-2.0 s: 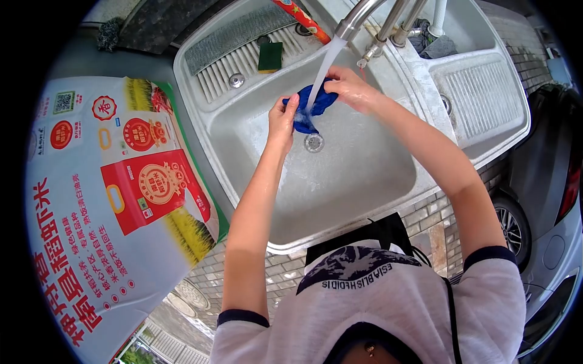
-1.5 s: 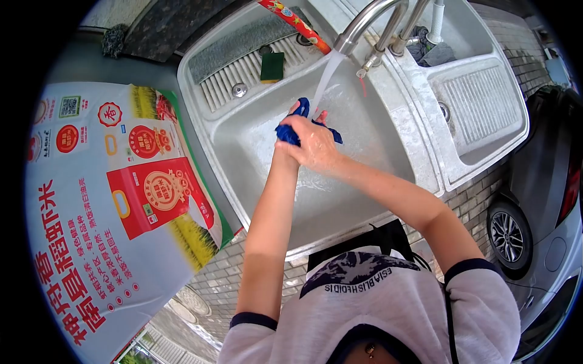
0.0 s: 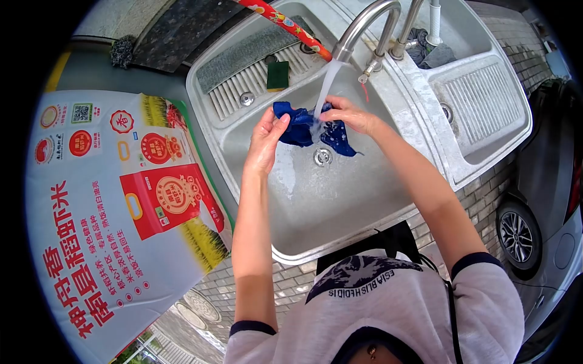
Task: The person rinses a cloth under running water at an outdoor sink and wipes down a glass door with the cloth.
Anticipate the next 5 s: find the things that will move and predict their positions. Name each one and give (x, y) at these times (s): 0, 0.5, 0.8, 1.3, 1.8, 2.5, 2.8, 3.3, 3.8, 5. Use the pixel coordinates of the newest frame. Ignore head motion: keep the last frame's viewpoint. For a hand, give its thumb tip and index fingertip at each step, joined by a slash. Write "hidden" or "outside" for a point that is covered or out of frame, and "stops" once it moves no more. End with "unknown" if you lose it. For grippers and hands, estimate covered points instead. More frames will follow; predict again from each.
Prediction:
blue cloth: (312, 130) (333, 148) (323, 117) (309, 143) (295, 123) (320, 144) (325, 136) (318, 123) (320, 139) (297, 132)
left hand: (290, 117)/(290, 103) (314, 111)/(324, 112) (301, 116)/(311, 120) (297, 124)/(300, 129) (261, 114)/(273, 111) (302, 106)/(316, 113) (308, 123)/(304, 120) (285, 100)/(293, 103) (301, 102)/(318, 103) (288, 122)/(304, 114)
right hand: (319, 117)/(315, 111) (295, 109)/(309, 112) (280, 149)/(298, 146) (307, 128)/(309, 130) (303, 101)/(302, 101) (289, 105)/(304, 112) (310, 100)/(316, 100) (270, 145)/(283, 138) (295, 91)/(308, 106) (285, 145)/(293, 131)

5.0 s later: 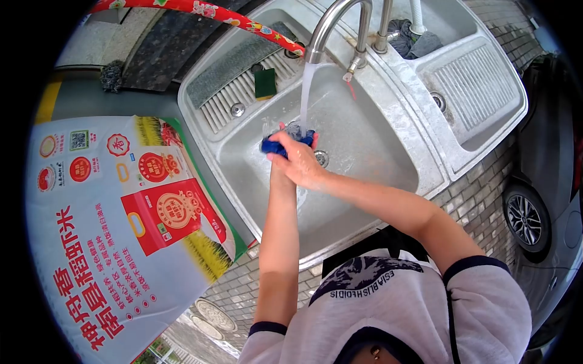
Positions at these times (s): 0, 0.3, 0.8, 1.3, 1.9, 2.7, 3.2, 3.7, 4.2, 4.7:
blue cloth: (284, 142) (306, 145) (298, 150) (264, 117) (288, 126) (305, 127) (308, 117) (301, 125) (298, 135) (306, 123)
left hand: (275, 132)/(291, 123) (292, 122)/(305, 119) (284, 126)/(299, 121) (219, 119)/(235, 105) (259, 144)/(254, 130) (284, 130)/(288, 123) (299, 142)/(306, 143) (287, 120)/(303, 112) (285, 124)/(300, 122) (284, 129)/(297, 117)
right hand: (273, 156)/(280, 141) (295, 119)/(304, 120) (281, 122)/(291, 125) (301, 129)/(300, 126) (310, 113)/(303, 97) (301, 95)/(301, 94) (300, 93)/(297, 89) (281, 131)/(291, 126) (269, 169)/(275, 163) (276, 149)/(276, 140)

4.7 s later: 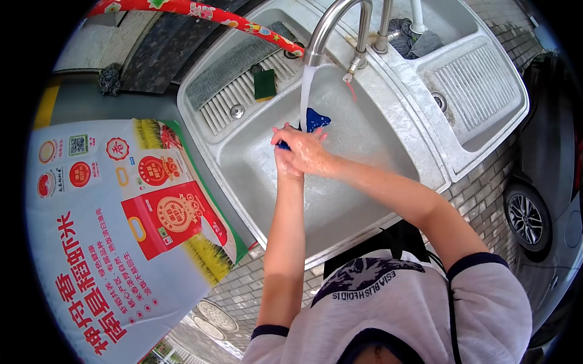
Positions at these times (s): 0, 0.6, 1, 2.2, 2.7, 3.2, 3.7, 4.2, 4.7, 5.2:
blue cloth: (308, 125) (304, 134) (311, 142) (303, 126) (308, 141) (301, 126) (316, 124) (332, 121) (332, 141) (340, 121)
left hand: (286, 131)/(299, 119) (282, 126)/(297, 119) (298, 121)/(307, 119) (295, 135)/(303, 125) (286, 123)/(290, 117) (302, 118)/(306, 116) (313, 103)/(313, 101) (362, 74)/(361, 82) (352, 75)/(348, 80) (330, 90)/(328, 97)
right hand: (278, 152)/(278, 142) (283, 150)/(288, 144) (292, 112)/(298, 108) (299, 136)/(304, 120) (296, 145)/(293, 138) (293, 112)/(287, 111) (311, 100)/(298, 105) (326, 108)/(320, 115) (328, 128)/(323, 132) (336, 118)/(341, 108)

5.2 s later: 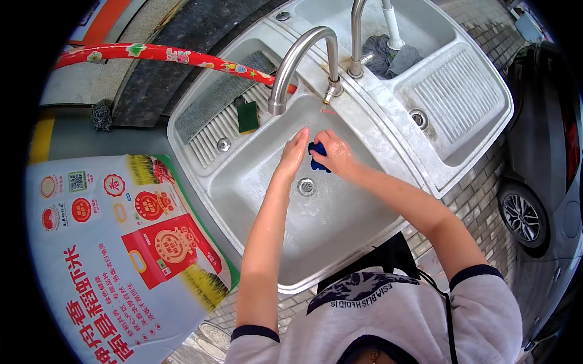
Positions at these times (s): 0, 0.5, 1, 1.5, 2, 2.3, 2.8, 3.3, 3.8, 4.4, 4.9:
blue cloth: (318, 157) (264, 220) (262, 296) hidden hidden hidden hidden hidden outside outside outside
left hand: (306, 128)/(306, 132) (253, 206)/(249, 191) (279, 318)/(280, 324) (374, 312)/(369, 313) (397, 302)/(394, 301) (402, 305)/(398, 305) (401, 306)/(398, 306) (362, 319)/(360, 317) outside outside outside
right hand: (314, 153)/(318, 144) (258, 226)/(250, 221) (246, 269)/(245, 274) (328, 316)/(335, 316) (366, 318)/(372, 316) (371, 329)/(376, 326) (367, 330)/(371, 329) (341, 346)/(346, 344) outside outside outside

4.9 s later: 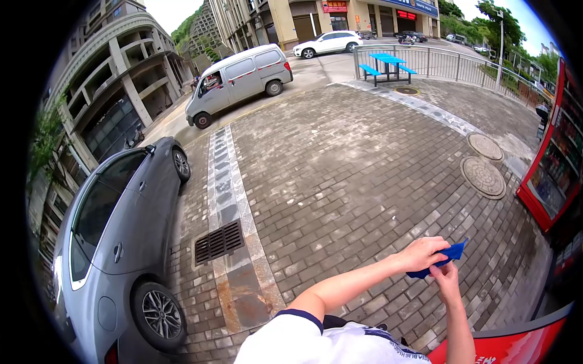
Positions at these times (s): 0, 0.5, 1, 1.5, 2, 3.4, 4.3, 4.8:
blue cloth: (439, 258) (478, 207) (545, 167) (571, 207) hidden hidden hidden hidden
left hand: (444, 258)/(447, 250) (492, 182)/(486, 184) (545, 167)/(547, 169) (575, 201)/(574, 203) unknown
right hand: (432, 270)/(439, 249) (485, 213)/(486, 211) (555, 174)/(558, 177) (574, 200)/(575, 198) unknown

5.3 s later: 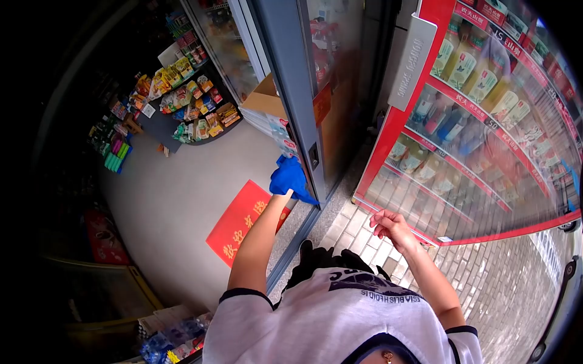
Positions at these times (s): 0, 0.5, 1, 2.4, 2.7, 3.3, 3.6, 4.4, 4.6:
blue cloth: (291, 179) (277, 131) (281, 152) (295, 79) (302, 104) (314, 130) (311, 136) (317, 150) (309, 155)
sliding glass door with gray frame: (317, 96) (317, 96) (354, 89) (360, 87) (376, 84) (348, 9) (359, 13) (357, 11) (345, 14)
left hand: (306, 172)/(298, 160) (285, 112)/(293, 108) (290, 139)/(294, 140) (297, 67)/(294, 69) (305, 100)/(307, 91) (338, 113)/(338, 103) (334, 113)/(332, 103) (338, 143)/(333, 141) (330, 150)/(327, 151)
right hand: (378, 218)/(374, 220) (259, 52)/(279, 17) (245, 52)/(262, 32) (241, 69)/(257, 51) (259, 61)/(281, 40) (281, 36)/outside (287, 38)/outside (293, 39)/outside (283, 43)/(318, 1)

